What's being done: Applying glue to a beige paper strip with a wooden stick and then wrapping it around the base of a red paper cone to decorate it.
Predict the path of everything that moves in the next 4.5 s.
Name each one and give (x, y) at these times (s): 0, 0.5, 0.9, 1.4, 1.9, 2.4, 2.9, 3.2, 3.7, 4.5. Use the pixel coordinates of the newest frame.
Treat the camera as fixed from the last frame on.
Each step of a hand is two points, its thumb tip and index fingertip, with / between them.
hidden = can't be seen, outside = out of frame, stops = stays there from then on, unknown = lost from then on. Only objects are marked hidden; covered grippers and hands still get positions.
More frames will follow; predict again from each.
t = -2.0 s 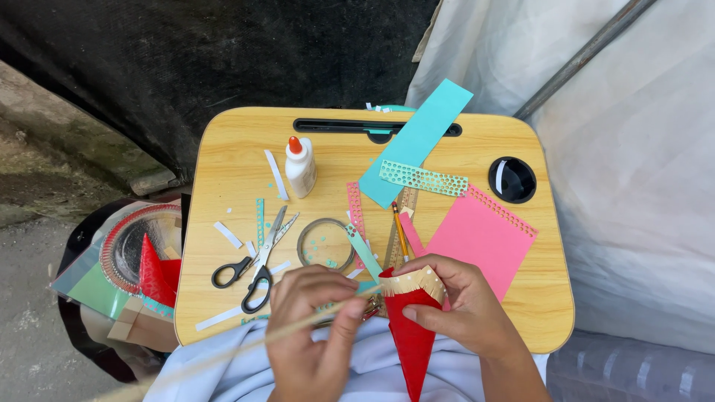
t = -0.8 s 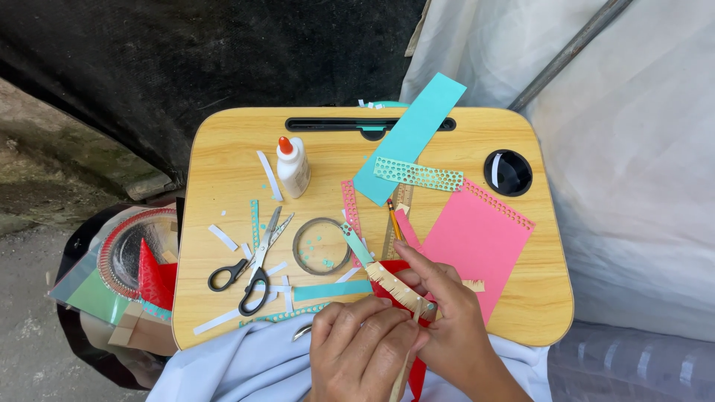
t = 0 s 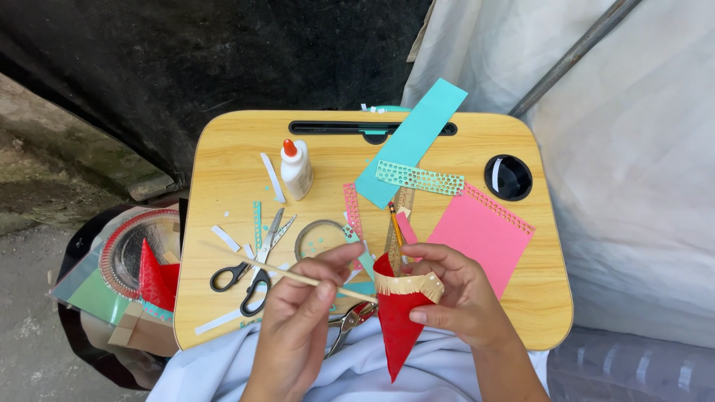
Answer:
red paper cone with beige fringe trim: (400, 315) (402, 323) (409, 319) (409, 322) (407, 322) (408, 306) (407, 225) (408, 204) (405, 213) (406, 285)
long thin wooden stick: (293, 275) (319, 273) (288, 297) (339, 355) (341, 359) (241, 308) (361, 310) (383, 301) (385, 297) (199, 274)
left hand: (332, 287)/(338, 289) (373, 294)/(370, 290) (372, 296)/(367, 292) (402, 313)/(391, 308) (400, 310)/(390, 306) (367, 281)/(360, 277) (418, 269)/(404, 263) (428, 262)/(412, 260) (422, 253)/(412, 246) (355, 252)/(349, 247)
right hand: (415, 319)/(410, 249) (420, 318)/(412, 276) (421, 313)/(412, 279) (417, 318)/(409, 284) (416, 318)/(408, 282) (419, 296)/(412, 264) (392, 235)/(403, 199) (388, 244)/(392, 203) (398, 250)/(392, 206) (435, 276)/(410, 233)

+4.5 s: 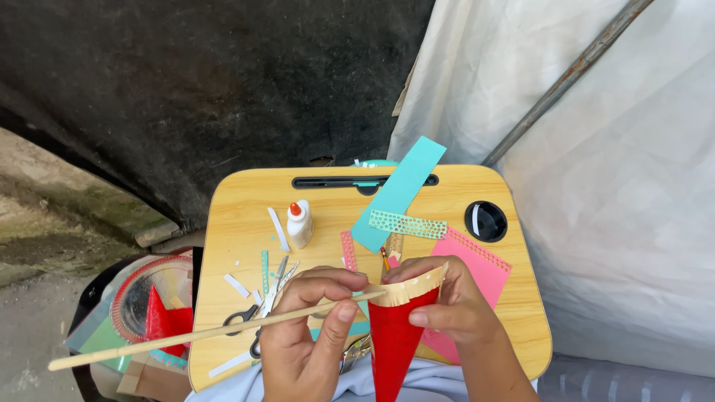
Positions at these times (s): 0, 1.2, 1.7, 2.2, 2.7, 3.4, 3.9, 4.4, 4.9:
red paper cone with beige fringe trim: (397, 328) (398, 341) (397, 341) (387, 323) (390, 330) (391, 306) (398, 281) (424, 268) (395, 274)
long thin wooden stick: (229, 328) (228, 344) (216, 377) (302, 335) (314, 330) (287, 323) (226, 306) (264, 276) (285, 279)
left hand: (354, 304)/(349, 300) (361, 318)/(361, 311) (363, 321)/(357, 314) (348, 300)/(352, 284) (367, 318)/(364, 287) (359, 303)/(349, 271) (289, 259)/(304, 242) (315, 279)/(320, 279) (310, 292)/(306, 296)
right hand: (421, 319)/(399, 283) (423, 331)/(401, 297) (424, 330)/(401, 298) (387, 318)/(374, 238) (397, 323)/(381, 227) (411, 344)/(373, 326) (385, 317)/(387, 274) (413, 297)/(415, 266) (387, 301)/(388, 275)

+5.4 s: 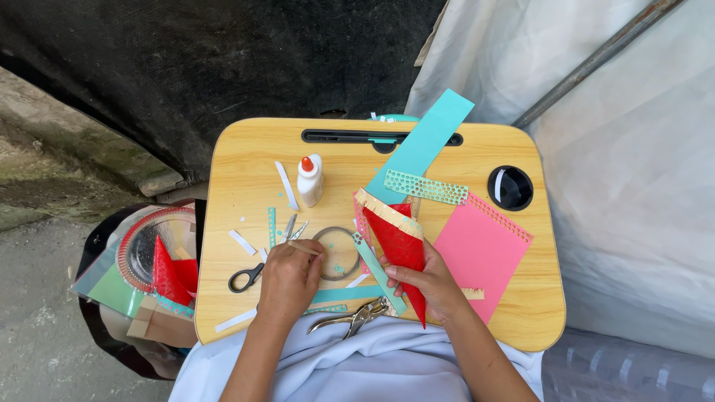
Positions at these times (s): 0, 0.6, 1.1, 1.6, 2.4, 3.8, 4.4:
red paper cone with beige fringe trim: (400, 243) (405, 251) (407, 259) (406, 261) (402, 265) stops
long thin wooden stick: (304, 248) (246, 316) (325, 323) (327, 325) (290, 322) (337, 324) (264, 311)
left hand: (318, 259)/(318, 260) (353, 271)/(340, 262) (379, 281)/(370, 277) (380, 282)/(372, 278) (369, 285)/(351, 281) (381, 290)/(370, 286) (351, 283)/(338, 273)
right hand: (389, 270)/(392, 243) (390, 288)/(397, 243) (387, 300)/(404, 247) (386, 302)/(403, 247) (385, 303)/(396, 255) (384, 308)/(397, 254) (384, 309)/(394, 259)

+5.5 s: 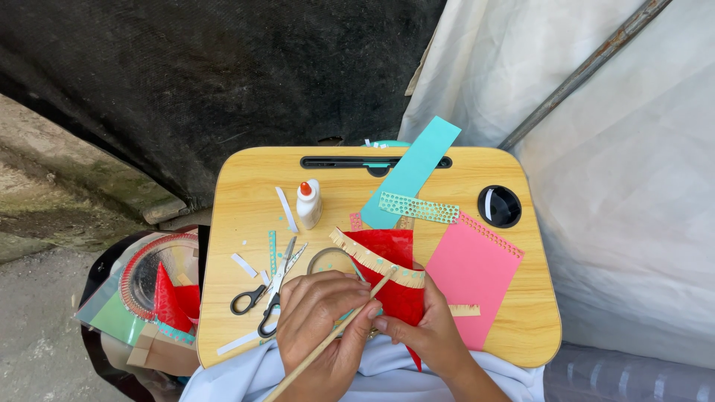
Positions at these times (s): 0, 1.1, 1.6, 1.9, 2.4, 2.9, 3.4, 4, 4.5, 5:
red paper cone with beige fringe trim: (394, 281) (396, 282) (401, 274) (410, 266) (397, 241) (373, 230) (374, 234) (375, 236) (379, 233) (383, 239)
long thin wooden stick: (331, 338) (324, 338) (331, 341) (274, 341) (352, 324) (327, 318) (329, 317) (331, 318) (332, 317) (336, 324)
left hand: (384, 307)/(372, 301) (378, 306)/(365, 300) (382, 315)/(366, 309) (304, 307)/(302, 291) (392, 311)/(361, 280) (370, 302)/(339, 275) (369, 301)/(339, 281) (369, 300)/(339, 281) (371, 302)/(342, 280) (366, 298)/(341, 287)
right hand: (379, 322)/(394, 271) (379, 322)/(391, 272) (383, 315)/(398, 257) (393, 309)/(420, 247) (385, 275)/(388, 238) (426, 245)/(410, 219) (410, 242)/(407, 233) (412, 241)/(411, 238) (412, 238)/(409, 231) (421, 241)/(418, 234)

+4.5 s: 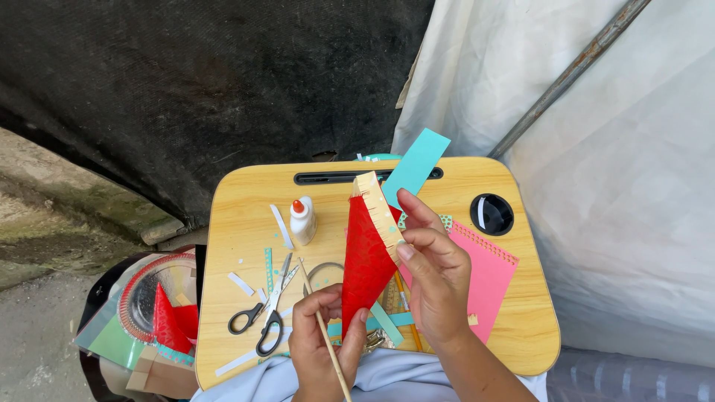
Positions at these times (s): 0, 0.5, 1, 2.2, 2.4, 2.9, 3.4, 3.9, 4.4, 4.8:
red paper cone with beige fringe trim: (368, 248) (371, 253) (369, 249) (410, 250) (396, 268) (376, 275) (376, 274) (378, 273) (374, 281) (370, 288)
long thin wooden stick: (325, 333) (329, 340) (322, 336) (242, 290) (231, 284) (271, 290) (281, 299) (279, 296) (234, 293) (251, 327)
left hand: (364, 316)/(334, 295) (358, 312)/(333, 302) (357, 311)/(327, 298) (288, 270)/(300, 252) (283, 273)/(299, 280) (301, 295)/(301, 303) (304, 298)/(305, 294) (304, 296)/(306, 297) (297, 286)/(287, 277) (336, 285)/(323, 278)
right hand: (399, 251)/(396, 245) (407, 255)/(404, 248) (425, 255)/(398, 230) (397, 284)/(397, 256) (383, 302)/(384, 273) (367, 308)/(372, 270) (368, 307)/(372, 274) (370, 307)/(372, 276) (365, 315)/(368, 285) (360, 325)/(366, 292)

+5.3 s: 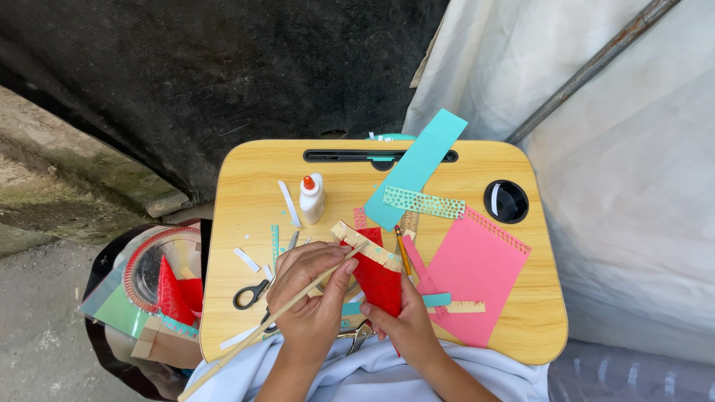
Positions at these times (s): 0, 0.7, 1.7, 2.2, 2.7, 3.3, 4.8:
red paper cone with beige fringe trim: (378, 274) (378, 274) (376, 274) (390, 259) (387, 260) (387, 259) (372, 275)
long thin wooden stick: (275, 318) (293, 323) (275, 321) (252, 277) (280, 260) (296, 265) (261, 301)
left hand: (357, 265)/(345, 260) (358, 269)/(345, 267) (348, 268)/(334, 268) (314, 264)/(313, 254) (308, 280)/(308, 282) (310, 282)/(309, 282) (332, 260)/(325, 252)
right hand: (365, 308)/(372, 275) (364, 306)/(376, 269) (364, 307)/(373, 272) (378, 289)/(385, 262) (376, 290)/(382, 264) (375, 290)/(382, 262) (362, 310)/(368, 276)

